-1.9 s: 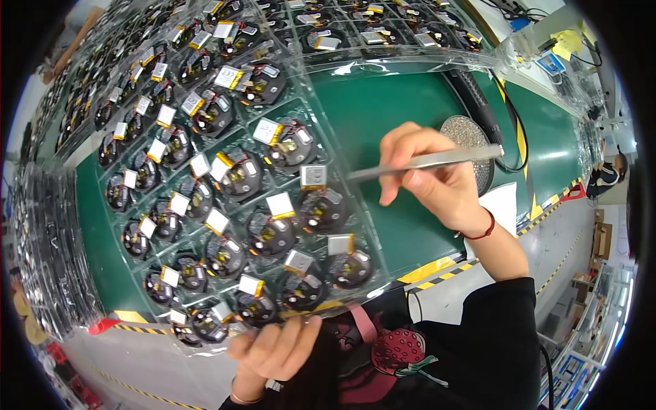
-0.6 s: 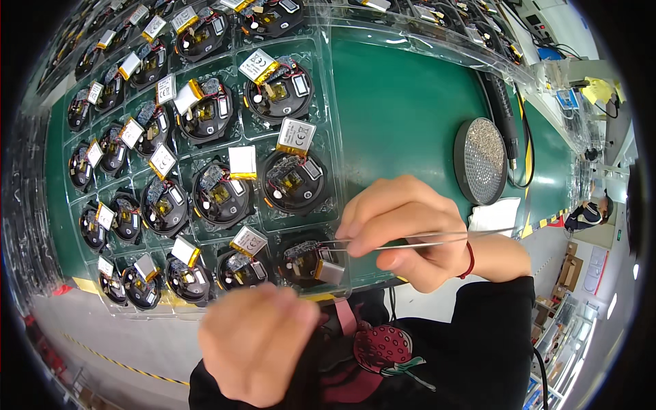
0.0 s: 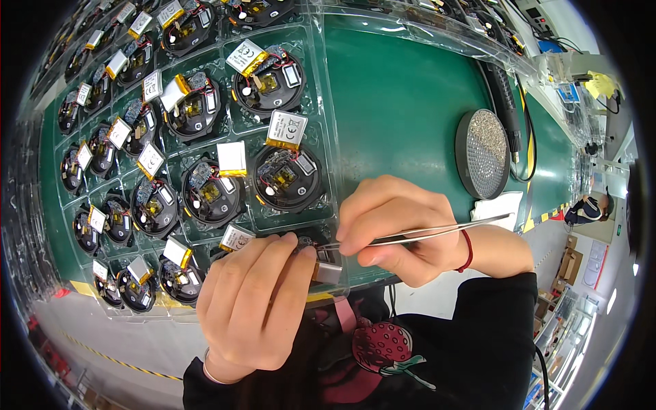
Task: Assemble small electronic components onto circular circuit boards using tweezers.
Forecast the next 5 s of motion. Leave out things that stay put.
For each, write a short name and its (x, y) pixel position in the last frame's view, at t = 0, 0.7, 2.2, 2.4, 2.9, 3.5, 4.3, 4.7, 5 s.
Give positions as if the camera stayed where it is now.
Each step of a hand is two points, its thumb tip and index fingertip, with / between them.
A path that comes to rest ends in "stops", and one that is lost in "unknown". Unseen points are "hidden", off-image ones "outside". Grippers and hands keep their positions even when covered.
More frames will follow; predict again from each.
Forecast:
metal tweezers: (415, 235) (416, 235) (418, 244) (418, 244) (422, 244) (418, 249) (424, 249) (454, 158) (408, 130)
round black module with battery: (320, 256) (319, 260) (319, 257) (319, 256) (320, 258) (316, 258) (313, 258) (304, 265) (304, 265)
left hand: (299, 268)/(296, 247) (299, 276)/(294, 250) (295, 258)/(292, 243) (293, 256)/(290, 242) (298, 258)/(294, 248) (291, 262)/(295, 245) (259, 280)/(284, 249) (260, 190)/(266, 156) (262, 181)/(274, 154)
right hand: (358, 261)/(344, 247) (355, 257)/(345, 248) (351, 259)/(342, 246) (352, 258)/(342, 245) (359, 258)/(348, 248) (354, 262)/(345, 249) (356, 263)/(348, 249) (380, 187)/(358, 158) (336, 127)/(300, 103)

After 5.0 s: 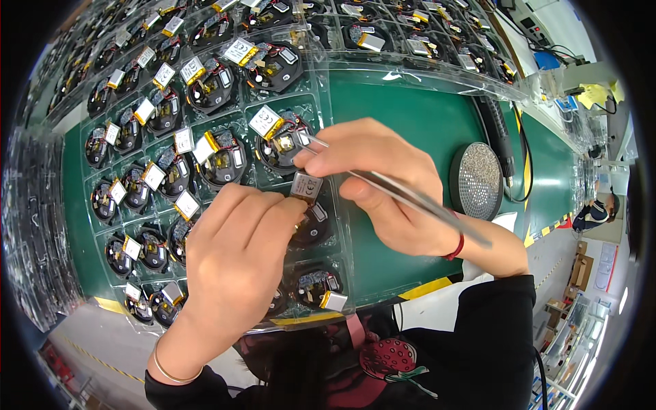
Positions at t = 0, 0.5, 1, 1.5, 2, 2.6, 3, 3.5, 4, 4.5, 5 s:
metal tweezers: (395, 189) (393, 196) (409, 200) (405, 213) (403, 211) (401, 219) (400, 218) (420, 192) (391, 93) (388, 92) (380, 88)
round black module with battery: (283, 143) (283, 143) (283, 143) (283, 143) (283, 143) (283, 143) (283, 143) (283, 143) (294, 151) (293, 142) (292, 144)
left hand: (282, 224)/(292, 204) (277, 246)/(283, 222) (288, 243)/(304, 216) (281, 249)/(286, 216) (288, 239)/(288, 216) (288, 241)/(288, 218) (287, 242)/(287, 217) (288, 245)/(294, 215) (266, 141)/(282, 118) (263, 134)/(280, 115) (259, 133)/(275, 116)
right hand: (339, 191)/(311, 167) (366, 206)/(325, 191) (406, 245)/(369, 205) (337, 233)/(340, 213) (337, 230)/(339, 210) (329, 229)/(332, 210) (325, 223)/(326, 208) (358, 208)/(359, 182) (328, 122)/(323, 106) (327, 115)/(323, 96) (319, 114)/(317, 98)

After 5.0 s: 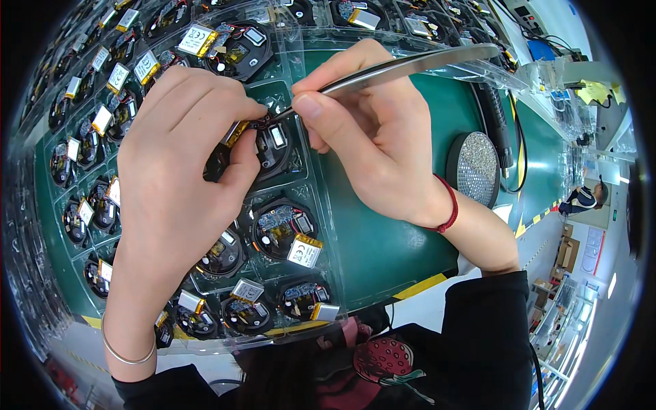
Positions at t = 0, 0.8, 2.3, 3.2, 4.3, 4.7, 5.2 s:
metal tweezers: (377, 75) (374, 70) (383, 91) (361, 97) (369, 86) (385, 130) (283, 121)
round black module with battery: (269, 147) (270, 146) (268, 147) (273, 146) (273, 144) (255, 164) (255, 164)
round black module with battery: (185, 171) (185, 171) (185, 171) (185, 171) (185, 171) (185, 171) (197, 182)
left hand: (229, 131)/(247, 110) (232, 143)/(243, 131) (252, 176)/(245, 138) (255, 174)/(253, 140) (249, 167)/(248, 133) (153, 135)/(169, 102) (172, 177)/(173, 150)
right hand: (301, 105)/(298, 87) (290, 108)/(295, 101) (305, 116)/(302, 99) (293, 126)/(284, 118) (300, 103)/(303, 87) (298, 137)/(293, 105) (216, 170)/(216, 155)

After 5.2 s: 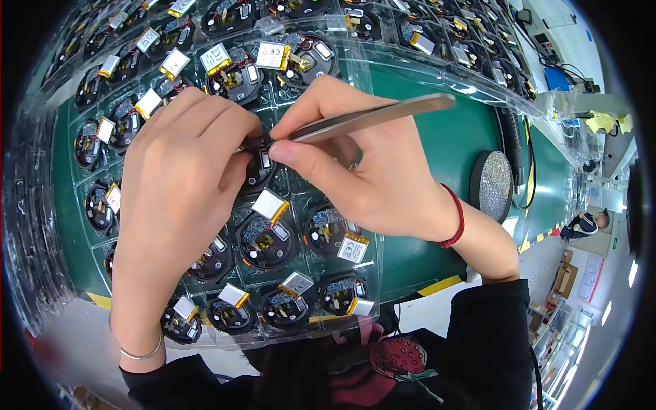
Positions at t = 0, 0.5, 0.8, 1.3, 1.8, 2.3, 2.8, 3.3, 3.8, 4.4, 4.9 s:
metal tweezers: (354, 121) (350, 99) (351, 100) (346, 100) (349, 102) (351, 101) (360, 96) (365, 185) (381, 180) (367, 206) (341, 207)
round black module with battery: (258, 164) (260, 165) (262, 165) (262, 166) (265, 165) (268, 164) (268, 165) (248, 173) stops
left hand: (228, 157)/(238, 130) (228, 154)/(239, 143) (226, 154)/(237, 145) (226, 157)/(236, 149) (234, 162)/(239, 154) (239, 163)/(246, 152) (235, 166)/(244, 150) (250, 248)/(246, 222) (250, 242)/(249, 216) (257, 248)/(255, 230) (255, 259)/(255, 237)
right hand: (284, 155)/(286, 141) (288, 139)/(291, 130) (291, 136)/(291, 126) (283, 135)/(285, 128) (285, 133)/(298, 128) (285, 132)/(299, 128) (293, 128)/(296, 117) (282, 182)/(266, 155) (314, 227)/(300, 199) (294, 249)/(294, 232) (286, 239)/(293, 224)

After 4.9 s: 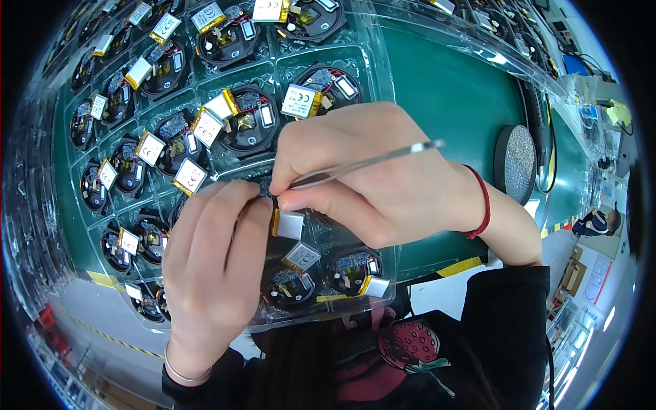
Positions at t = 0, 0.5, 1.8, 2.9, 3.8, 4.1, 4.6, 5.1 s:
metal tweezers: (354, 168) (348, 159) (366, 267) (415, 278) (423, 281) (420, 288) stops
round black module with battery: (273, 205) (275, 211) (251, 238) stops
round black module with battery: (290, 284) (290, 284) (301, 288) (303, 286) (318, 278) stops
left hand: (254, 230)/(254, 203) (249, 222)/(257, 201) (284, 297)/(282, 264) (301, 312)/(304, 295) (295, 286)/(314, 274) (299, 292)/(302, 274) (294, 292)/(301, 266) (297, 291)/(303, 266)
right hand: (288, 204)/(298, 187) (289, 204)/(304, 188) (318, 305)/(299, 267) (359, 291)/(346, 282) (356, 293)/(350, 287) (352, 299)/(348, 288) (349, 297)/(346, 288) (347, 287)/(339, 282)

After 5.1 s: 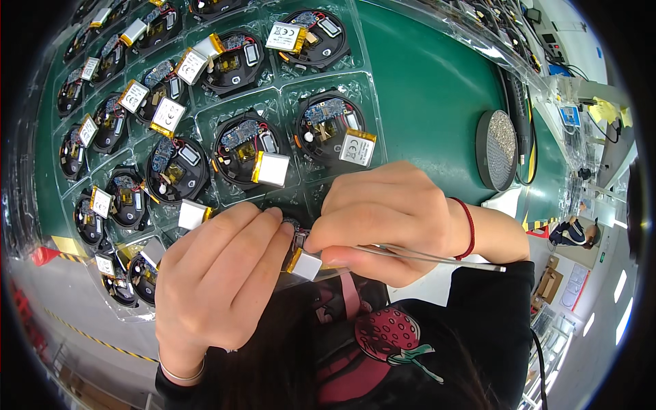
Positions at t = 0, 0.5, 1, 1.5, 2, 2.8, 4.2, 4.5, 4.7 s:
metal tweezers: (405, 253) (396, 252) (434, 201) (426, 163) (414, 186) (414, 171) (413, 175) (402, 177) (412, 178)
clear plastic tray of round modules: (162, 88) (162, 88) (168, 88) (187, 64) stops
round black module with battery: (330, 127) (330, 127) (334, 126) (368, 76) stops
round black module with battery: (313, 41) (313, 41) (320, 40) (348, 9) stops
round black module with battery: (233, 63) (233, 63) (239, 62) (262, 24) stops
round black module with battery: (247, 150) (247, 150) (250, 149) (293, 103) stops
round black module with battery: (295, 238) (293, 231) (281, 235) (326, 195) stops
left hand: (267, 258)/(275, 225) (268, 257)/(274, 230) (227, 308)/(215, 295) (283, 337)/(278, 349) (232, 309)/(218, 351) (246, 344)/(245, 395) (154, 387)/(170, 386) (143, 365)/(150, 376) outside
right hand: (324, 249)/(316, 241) (319, 243)/(316, 237) (352, 223)/(344, 223) (362, 182)/(347, 169) (354, 206)/(342, 198) (365, 184)/(350, 182) (345, 200)/(336, 193) (337, 204)/(327, 197) (340, 207)/(333, 198)

